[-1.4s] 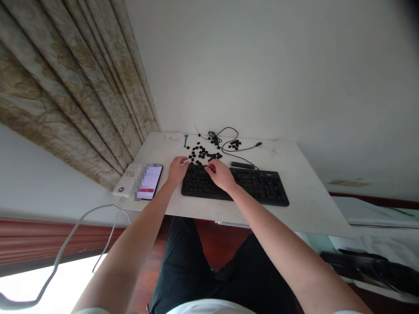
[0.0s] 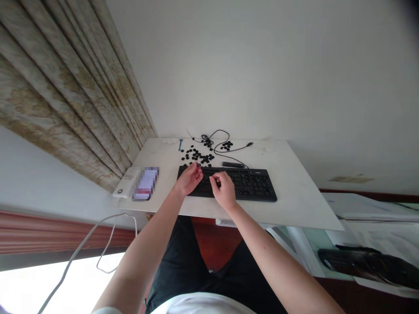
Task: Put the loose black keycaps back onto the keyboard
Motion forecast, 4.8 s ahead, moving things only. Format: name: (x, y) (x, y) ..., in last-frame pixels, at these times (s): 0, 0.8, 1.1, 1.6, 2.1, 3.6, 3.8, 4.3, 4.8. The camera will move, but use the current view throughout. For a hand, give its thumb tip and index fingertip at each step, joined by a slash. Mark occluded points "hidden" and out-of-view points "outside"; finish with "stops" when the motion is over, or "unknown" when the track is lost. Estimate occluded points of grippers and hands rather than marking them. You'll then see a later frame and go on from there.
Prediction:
black keycap: (211, 177) (221, 174) (247, 169) stops
left hand: (196, 163)/(197, 165) (190, 175)/(191, 174) (187, 179)/(188, 176) (188, 180)/(189, 176) (188, 178)/(189, 176) (211, 164)/(214, 164) (212, 163)/(214, 164) (214, 159)/(217, 159) (212, 157)/(210, 154)
right hand: (211, 178)/(210, 178) (220, 175)/(220, 173) (243, 171)/(245, 170) stops

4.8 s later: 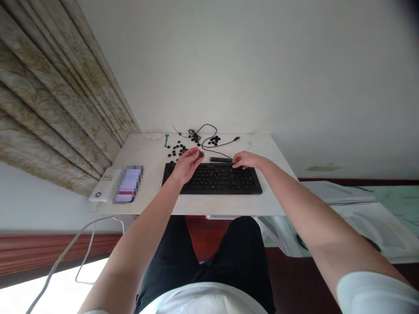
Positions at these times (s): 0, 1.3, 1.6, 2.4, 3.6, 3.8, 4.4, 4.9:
black keycap: (201, 154) (218, 173) (208, 179) (206, 182) hidden hidden hidden hidden
left hand: (198, 153)/(197, 150) (186, 187)/(188, 184) (192, 191)/(192, 185) (190, 191)/(191, 184) (182, 184)/(183, 177) (174, 168)/(177, 164) (187, 160)/(188, 158) (184, 155)/(187, 153)
right hand: (231, 169)/(234, 165) (216, 176)/(215, 176) (207, 181)/(206, 182) (206, 184)/(206, 182) (205, 177)/(207, 178) (212, 179)/(213, 182) stops

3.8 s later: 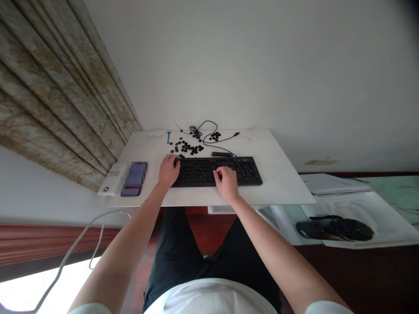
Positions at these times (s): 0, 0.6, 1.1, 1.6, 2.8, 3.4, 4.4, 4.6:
black keycap: hidden hidden (187, 147) (209, 170) (220, 164) (206, 170) stops
left hand: (179, 161)/(181, 158) (190, 154)/(190, 153) (188, 150)/(190, 147) (192, 165)/(194, 162) (178, 176)/(179, 172) (178, 176)/(178, 171) (170, 171)/(171, 169) (170, 172)/(170, 169)
right hand: (215, 171)/(216, 174) (216, 170)/(216, 173) (217, 170)/(217, 172) (209, 171)/(210, 170) (216, 164)/(217, 163) (206, 171)/(205, 172) (206, 173)/(207, 171) (206, 173)/(209, 170)

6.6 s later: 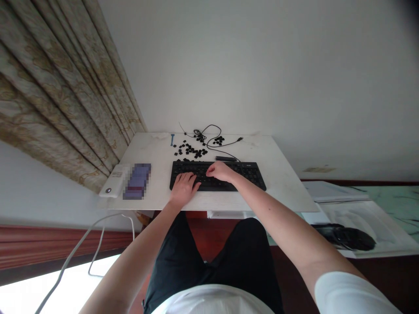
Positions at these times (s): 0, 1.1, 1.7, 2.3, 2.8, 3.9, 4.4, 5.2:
black keycap: hidden hidden hidden hidden hidden hidden (198, 153) (211, 173)
left hand: (199, 184)/(197, 178) (196, 182)/(196, 178) (196, 182)/(196, 178) (196, 182)/(196, 177) (196, 182)/(196, 177) (204, 158)/(203, 152) (199, 157)/(199, 157) (209, 171)/(213, 174)
right hand: (207, 176)/(206, 177) (211, 175)/(211, 176) (211, 176)/(211, 177) (211, 176)/(211, 177) (210, 178)/(211, 174) (217, 175)/(219, 180) (217, 175)/(219, 180) (222, 181)/(219, 172)

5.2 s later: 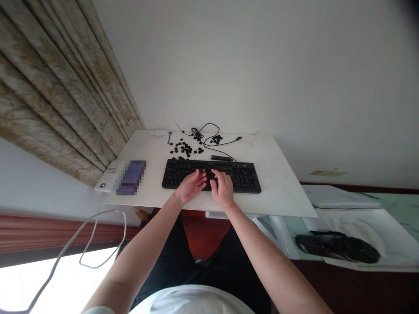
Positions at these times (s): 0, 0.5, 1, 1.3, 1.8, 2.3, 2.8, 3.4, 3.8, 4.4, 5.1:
black keycap: (202, 172) (208, 177) (210, 172) (193, 168) (184, 167) (182, 168) (182, 169) (182, 170) hidden hidden hidden
left hand: (199, 170)/(204, 173) (197, 174)/(201, 179) (173, 177)/(174, 172) (175, 179)/(176, 173) (176, 179)/(176, 173) (177, 179)/(176, 172) (177, 179)/(177, 172) (177, 180)/(177, 172) (177, 179)/(177, 172) (185, 158)/(187, 153) (201, 156)/(202, 157)
right hand: (212, 181)/(210, 171) (209, 180)/(208, 177) (211, 175)/(210, 173) (192, 170)/(193, 168) (182, 170)/(182, 167) (180, 170)/(181, 169) (181, 171)/(180, 171) (181, 173)/(184, 168) (184, 166)/(187, 166) (222, 174)/(223, 177) (223, 174)/(223, 176)

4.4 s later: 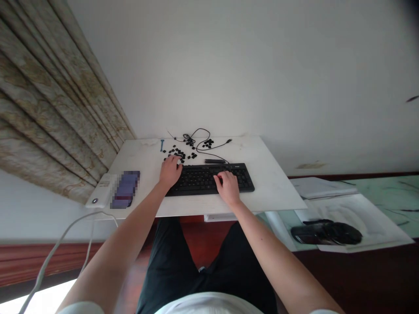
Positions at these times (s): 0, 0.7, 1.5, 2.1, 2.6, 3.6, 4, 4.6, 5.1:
black keycap: hidden (194, 159) (218, 176) (238, 180) (235, 180) (226, 184) stops
left hand: (180, 165)/(181, 160) (195, 161)/(196, 163) (212, 174)/(215, 182) (215, 193)/(216, 185) (215, 193)/(216, 186) (220, 194)/(222, 188) stops
right hand: (216, 177)/(218, 180) (218, 177)/(218, 179) (220, 179)/(219, 176) (237, 181)/(238, 179) (235, 181)/(235, 178) (224, 186)/(224, 186) (224, 188)/(224, 189) (223, 190)/(225, 186) (224, 191)/(226, 183)

